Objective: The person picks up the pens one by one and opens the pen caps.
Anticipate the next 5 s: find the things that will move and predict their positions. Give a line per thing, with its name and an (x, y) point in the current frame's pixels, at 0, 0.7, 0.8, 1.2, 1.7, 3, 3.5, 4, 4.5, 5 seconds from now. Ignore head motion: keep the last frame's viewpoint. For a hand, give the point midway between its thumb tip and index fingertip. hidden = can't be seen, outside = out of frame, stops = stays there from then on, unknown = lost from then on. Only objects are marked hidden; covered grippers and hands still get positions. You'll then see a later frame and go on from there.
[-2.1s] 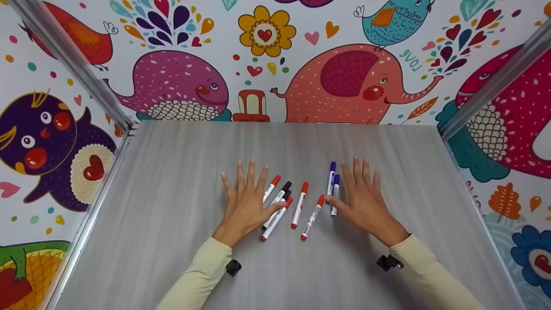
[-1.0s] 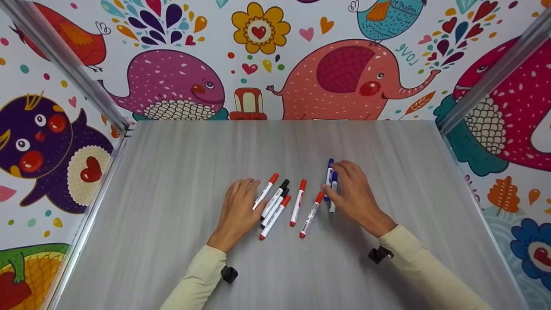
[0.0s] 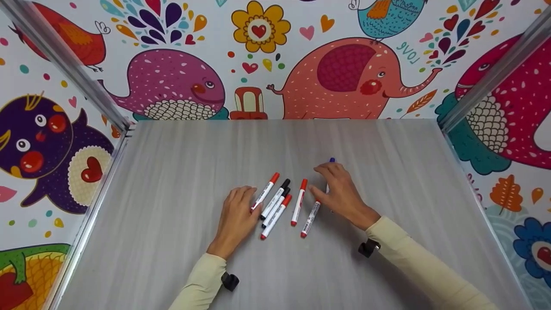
left hand: (259, 201) (257, 206) (256, 207) (255, 210) (255, 210) (254, 213) (257, 211) (257, 209) (254, 208) (254, 205)
right hand: (310, 183) (300, 184) (299, 184) (294, 185) (290, 183) (278, 182) (275, 183) (274, 183) (276, 185) (283, 187)

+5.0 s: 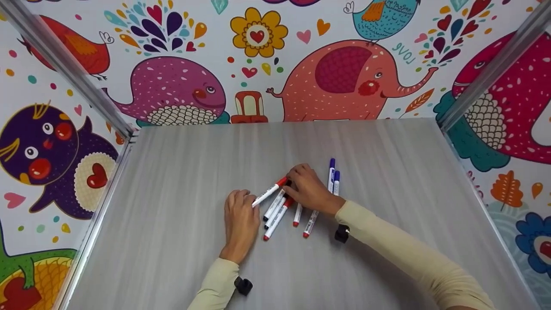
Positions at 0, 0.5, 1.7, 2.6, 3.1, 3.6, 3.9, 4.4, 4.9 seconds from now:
white marker with red end: (266, 195) (278, 191) (310, 205) (304, 216) (301, 225) (302, 224) (302, 225) (308, 219) (307, 220)
red marker cap: (282, 182) (298, 182) (333, 190) (325, 207) (320, 217) (324, 224) (324, 224) hidden hidden
left hand: (256, 206) (266, 202) (300, 217) (298, 226) (302, 235) (308, 231) (310, 232) (309, 224) (309, 225)
right hand: (284, 188) (300, 191) (333, 196) (321, 209) (314, 221) (310, 233) (308, 234) (310, 228) (310, 228)

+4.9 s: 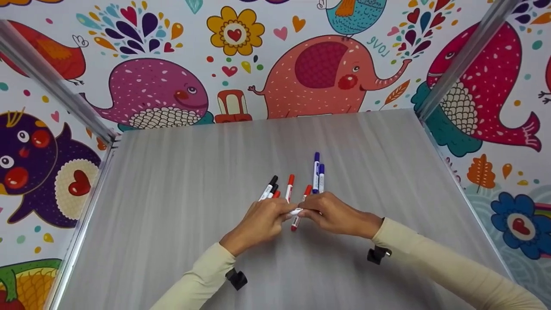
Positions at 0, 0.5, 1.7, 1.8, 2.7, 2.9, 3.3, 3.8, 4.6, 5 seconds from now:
white marker with red end: (293, 213) (293, 210) (294, 214) (292, 212) (270, 210) (263, 212) (247, 213) (240, 211) (237, 208) (238, 206)
red marker cap: hidden hidden hidden hidden (329, 202) (329, 200) (334, 199) (335, 199) (337, 198) (340, 196)
left hand: (295, 217) (296, 215) (295, 217) (294, 216) (273, 217) (267, 218) (251, 218) (243, 216) (239, 213) (239, 210)
right hand: (296, 220) (296, 218) (303, 223) (304, 221) (318, 214) (320, 209) (329, 207) (332, 207) stops

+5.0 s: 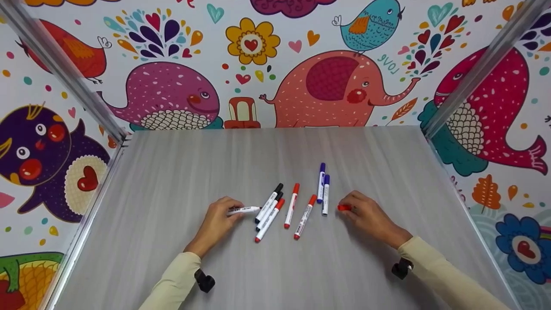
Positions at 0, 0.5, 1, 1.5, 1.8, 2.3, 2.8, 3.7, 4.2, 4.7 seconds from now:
left hand: (243, 215) (243, 213) (241, 210) (240, 208) (237, 206) (241, 215) (247, 221) (254, 226) stops
right hand: (339, 215) (338, 214) (339, 213) (338, 211) (338, 204) (328, 202) (315, 201) (294, 198) (286, 195) (282, 192)

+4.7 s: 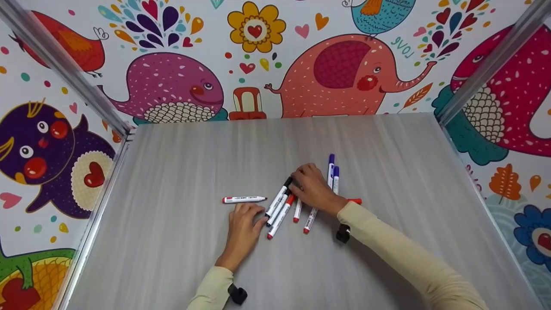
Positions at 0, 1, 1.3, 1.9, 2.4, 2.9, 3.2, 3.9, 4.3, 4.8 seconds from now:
white marker with black end: (277, 199) (279, 196) (288, 201) (302, 219) (310, 225) (309, 219) (304, 218) (301, 221) stops
black marker cap: (288, 182) (292, 178) (296, 179) (304, 190) (312, 195) (319, 195) (321, 200) (322, 211) (321, 214) (318, 220)
left hand: (266, 218) (267, 216) (280, 219) (301, 228) (309, 234) (314, 229) (312, 227) (309, 231) (307, 231) (303, 231)
right hand: (290, 185) (291, 184) (295, 185) (302, 196) (310, 201) (315, 201) (315, 205) (315, 218) (315, 221) (310, 228)

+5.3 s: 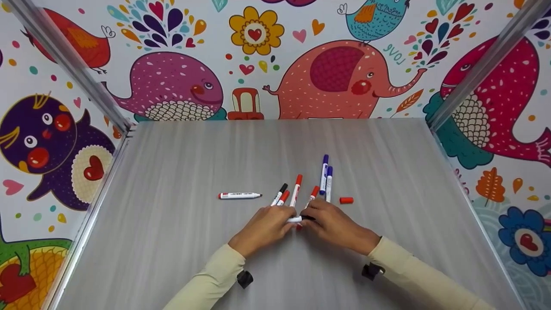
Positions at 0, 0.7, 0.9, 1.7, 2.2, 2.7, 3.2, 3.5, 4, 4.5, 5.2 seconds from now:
white marker with black end: (293, 220) (296, 221) (297, 221) (298, 221) (298, 222) (299, 222) (298, 223) (298, 224) (299, 225) (285, 226) (276, 225)
black marker cap: (307, 218) hidden hidden hidden hidden hidden hidden hidden hidden (318, 214) (323, 211)
left hand: (296, 227) (295, 227) (295, 227) (297, 229) (297, 230) (298, 230) (299, 231) (299, 232) (298, 231) (289, 231) (279, 230)
right hand: (300, 225) (301, 229) (301, 229) (303, 228) (301, 227) (302, 229) (302, 230) (302, 230) (306, 228) (313, 222) (320, 217)

